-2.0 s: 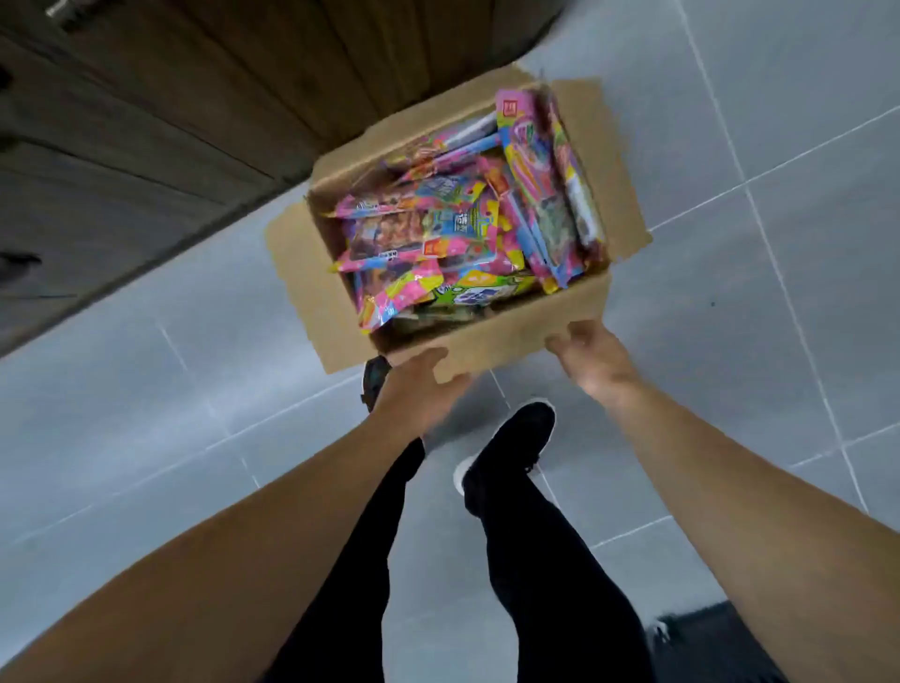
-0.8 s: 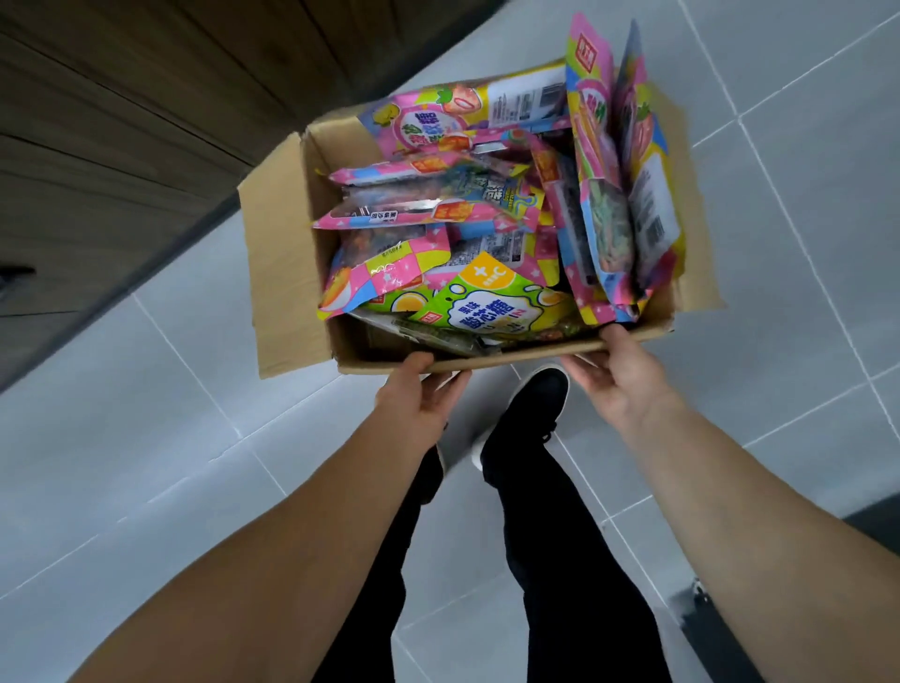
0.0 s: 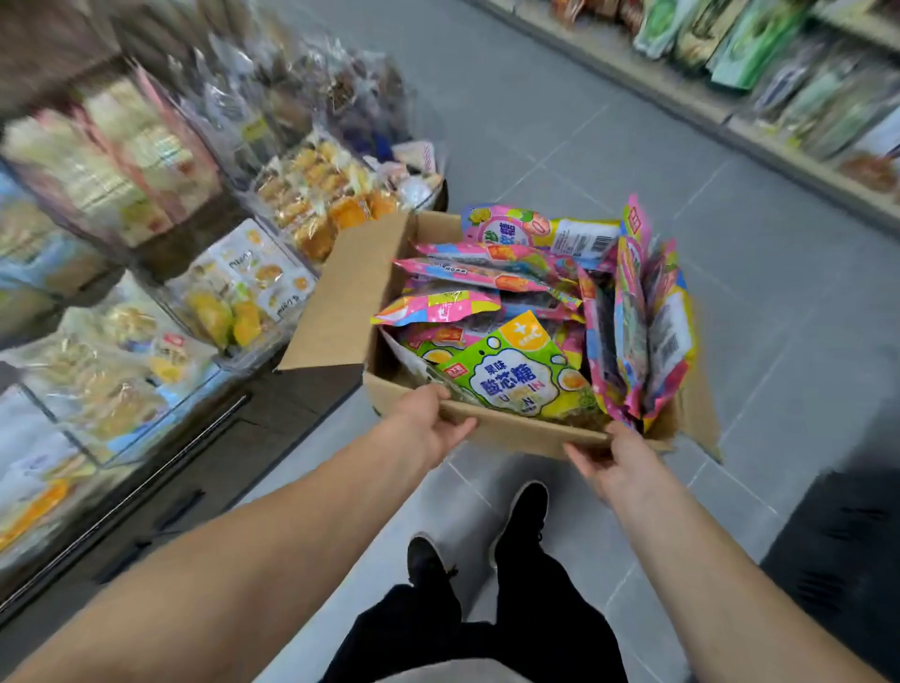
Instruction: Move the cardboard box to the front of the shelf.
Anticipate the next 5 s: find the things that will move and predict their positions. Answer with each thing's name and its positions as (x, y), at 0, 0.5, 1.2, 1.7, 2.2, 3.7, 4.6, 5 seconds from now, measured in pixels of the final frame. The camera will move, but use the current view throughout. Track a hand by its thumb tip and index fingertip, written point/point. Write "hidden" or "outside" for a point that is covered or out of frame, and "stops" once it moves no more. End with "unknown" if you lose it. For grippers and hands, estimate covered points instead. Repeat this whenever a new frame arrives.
open cardboard box: (520, 335) (647, 161) outside outside outside outside outside outside
left hand: (453, 401)/(454, 396) (594, 207)/(597, 203) (568, 2)/(571, 2) outside outside outside outside outside
right hand: (600, 421)/(594, 416) (723, 233)/(710, 248) (673, 12)/(672, 31) outside outside outside outside outside

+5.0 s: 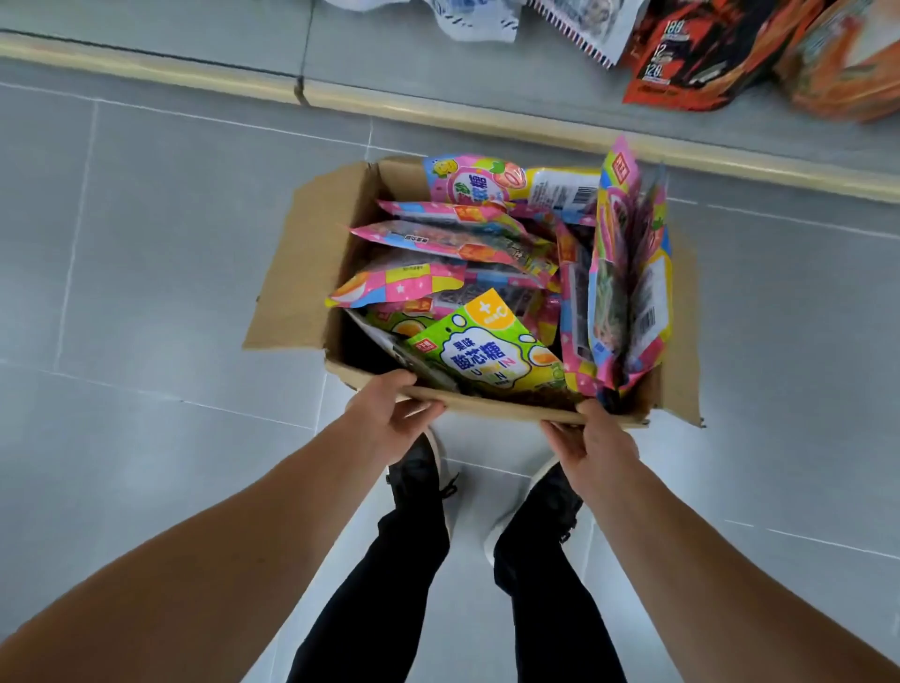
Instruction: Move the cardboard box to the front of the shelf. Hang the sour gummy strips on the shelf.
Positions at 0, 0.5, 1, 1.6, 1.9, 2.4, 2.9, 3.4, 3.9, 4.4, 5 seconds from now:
open cardboard box: (485, 289) (429, 316) (411, 268) (411, 268) (411, 268) (411, 268) (411, 268) (411, 268) (411, 268) (411, 268) hidden
pink sour gummy strips bag: (612, 265) (612, 265) (612, 265) (612, 265) (612, 265) (514, 174) hidden hidden hidden hidden hidden
left hand: (424, 380)/(424, 385) (412, 368)/(412, 371) (361, 325)/(385, 340) (383, 286)/(403, 300) (461, 264)/(474, 269) (526, 253)/(548, 248) unknown
right hand: (569, 401)/(566, 409) (532, 399)/(531, 393) (569, 344)/(557, 347) (544, 277)/(541, 300) (546, 283)/(548, 276) (520, 336)/(523, 289) unknown

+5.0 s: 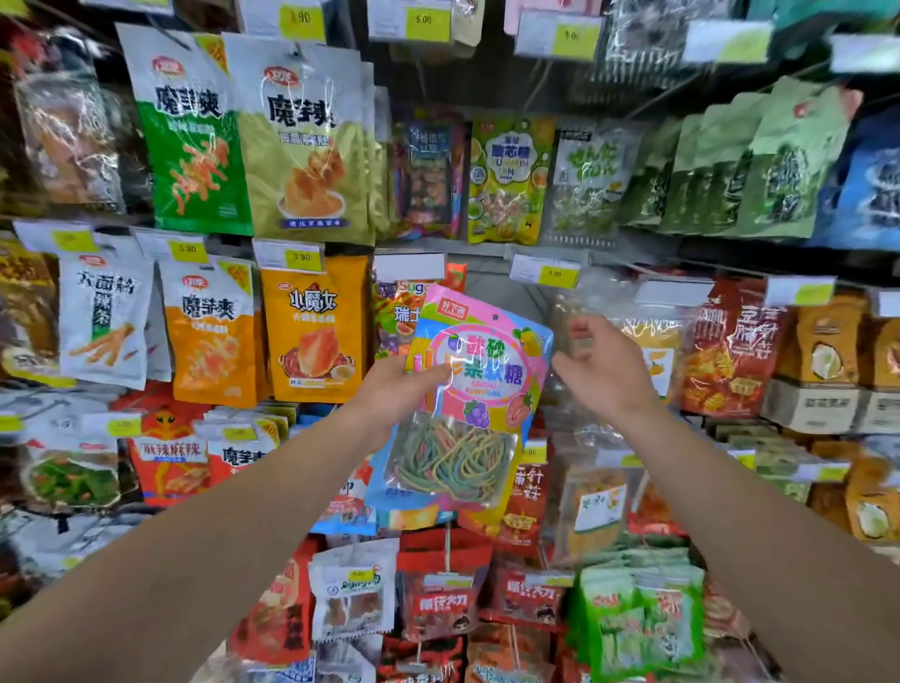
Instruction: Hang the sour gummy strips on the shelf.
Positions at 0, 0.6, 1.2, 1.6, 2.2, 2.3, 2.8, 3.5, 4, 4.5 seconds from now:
pink sour gummy strips bag: (464, 408) (480, 381) (512, 361) (519, 364) (525, 362) (527, 363) (524, 356) (518, 335) stops
hinged price tag holder: (544, 272) (539, 264) (545, 246) (545, 248) (544, 272) stops
left hand: (456, 362)/(454, 369) (484, 324)/(477, 339) (511, 304)/(502, 316) (517, 302)/(493, 321) (519, 311)/(483, 328) (515, 316)/(493, 334) (519, 378)/(496, 376) (503, 372)/(484, 340) (467, 402)/(454, 378) (370, 635)/(370, 597)
right hand: (551, 352)/(564, 323) (558, 306)/(559, 249) (574, 248)/(569, 254) (576, 252)/(568, 250) (573, 332)/(582, 282) (563, 348)/(581, 300) (549, 384)/(574, 346) (530, 370)/(553, 338) (494, 423)/(506, 391) (403, 669)/(422, 610)

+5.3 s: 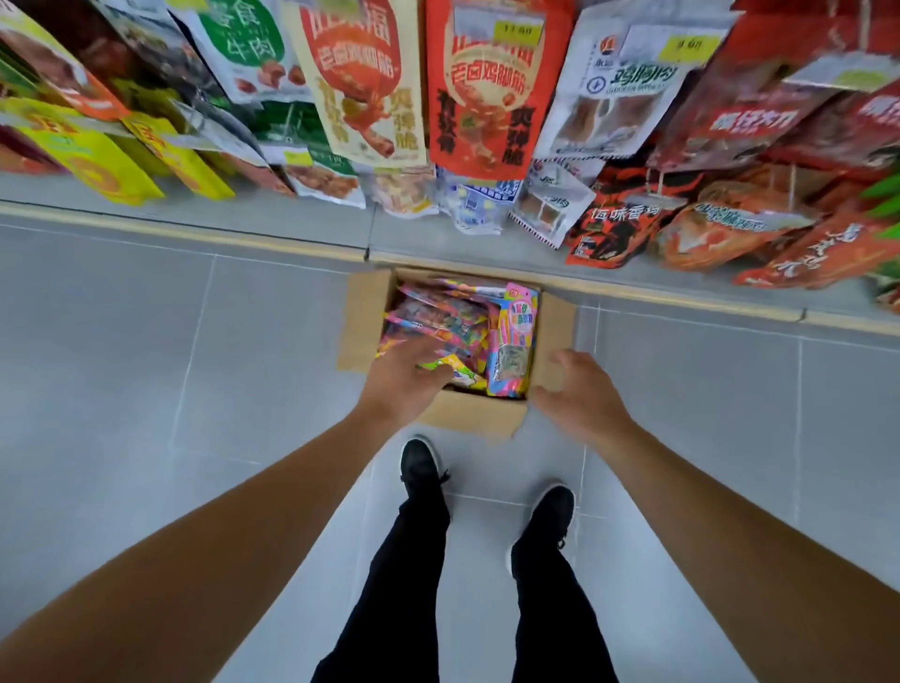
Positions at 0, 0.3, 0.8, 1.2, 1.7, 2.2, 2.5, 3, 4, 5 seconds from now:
pink sour gummy strips bag: (512, 341) (512, 341) (512, 336) (509, 330) (497, 326) (553, 300) (713, 322) hidden hidden hidden
left hand: (450, 371)/(449, 348) (453, 368)/(451, 359) (505, 353)/(500, 350) (490, 351)/(490, 355) (473, 352)/(477, 340) (499, 337)/(515, 325) (617, 380)/(630, 356) unknown
right hand: (533, 390)/(548, 353) (524, 375)/(536, 353) (524, 367)/(534, 354) (531, 362)/(543, 351) (517, 344)/(516, 345) (584, 344)/(577, 339) (790, 415)/(748, 370) unknown

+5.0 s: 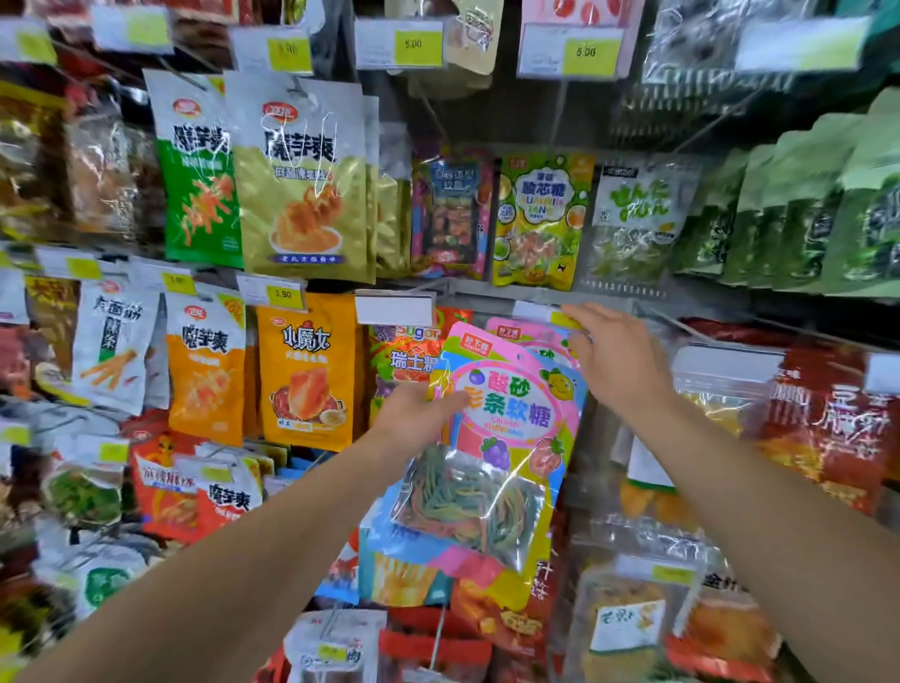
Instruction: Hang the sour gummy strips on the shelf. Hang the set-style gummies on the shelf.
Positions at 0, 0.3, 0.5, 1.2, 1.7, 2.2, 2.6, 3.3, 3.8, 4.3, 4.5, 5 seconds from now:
pink sour gummy strips bag: (485, 458) (515, 447) (530, 436) (531, 433) (538, 426) (538, 407) (542, 391) (540, 412) stops
left hand: (466, 391)/(457, 397) (499, 373)/(488, 381) (514, 364)/(512, 379) (518, 363)/(483, 374) (507, 401)/(489, 429) (491, 454)/(492, 414) (478, 453)/(473, 413) outside/(313, 665) outside outside outside outside
right hand: (574, 332)/(565, 301) (583, 305)/(579, 302) (581, 306)/(578, 303) (578, 375)/(591, 331) (549, 477)/(591, 417) (540, 453)/(573, 414) (517, 454)/(551, 420) outside outside outside outside outside

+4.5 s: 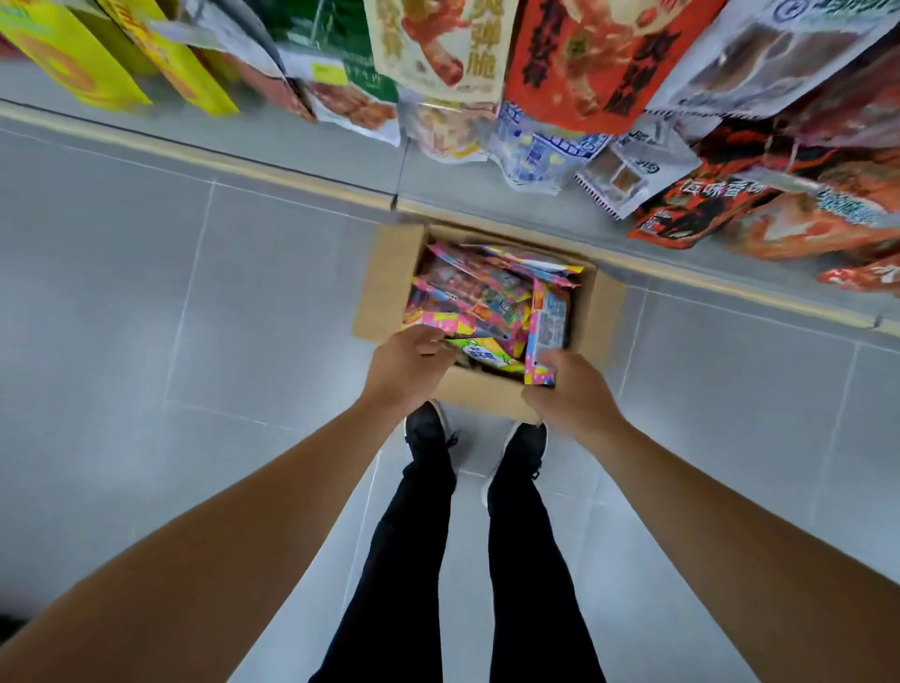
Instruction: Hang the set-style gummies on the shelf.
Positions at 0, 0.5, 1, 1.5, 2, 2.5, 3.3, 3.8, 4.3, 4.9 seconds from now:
pink set-style gummies bag: (464, 293) (464, 293) (448, 302) (445, 294) (492, 312) (709, 262) hidden hidden hidden hidden
left hand: (449, 352)/(447, 334) (451, 342)/(453, 330) (467, 310)/(470, 322) (434, 329)/(446, 323) (437, 329)/(470, 321) unknown
right hand: (528, 390)/(538, 355) (499, 346)/(506, 318) (484, 324)/(478, 323) (473, 379)/(467, 340) (554, 369)/(566, 265) outside unknown

